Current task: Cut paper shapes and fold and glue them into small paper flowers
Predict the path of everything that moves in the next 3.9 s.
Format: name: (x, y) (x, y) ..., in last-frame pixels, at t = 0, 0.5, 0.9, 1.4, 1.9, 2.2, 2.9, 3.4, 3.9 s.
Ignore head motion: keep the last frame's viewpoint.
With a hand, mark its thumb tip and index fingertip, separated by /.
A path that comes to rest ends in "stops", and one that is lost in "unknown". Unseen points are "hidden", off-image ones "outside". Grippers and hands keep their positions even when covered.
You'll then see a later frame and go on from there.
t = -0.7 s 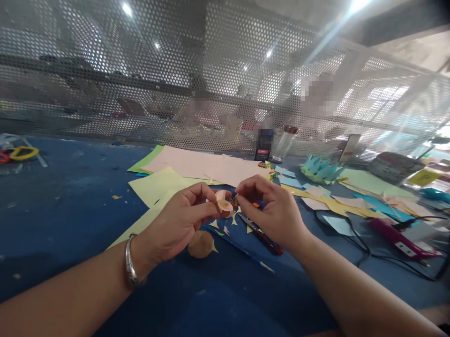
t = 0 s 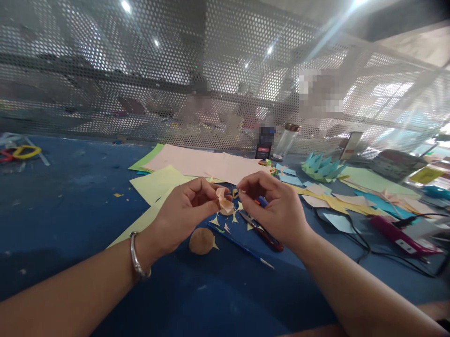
tiny yellow-green paper flower center: (235, 193) (232, 194) (230, 196) (228, 200) (227, 199) (225, 200) (224, 203) stops
left hand: (227, 203)/(215, 201) (228, 203)/(220, 207) (227, 205)/(219, 208) (227, 204)/(220, 207) (224, 204)/(222, 205) stops
right hand: (243, 196)/(240, 193) (240, 200)/(240, 195) (237, 202)/(237, 197) (234, 203)/(234, 198) (232, 204)/(230, 199) (230, 204)/(227, 199) (229, 206)/(226, 200) stops

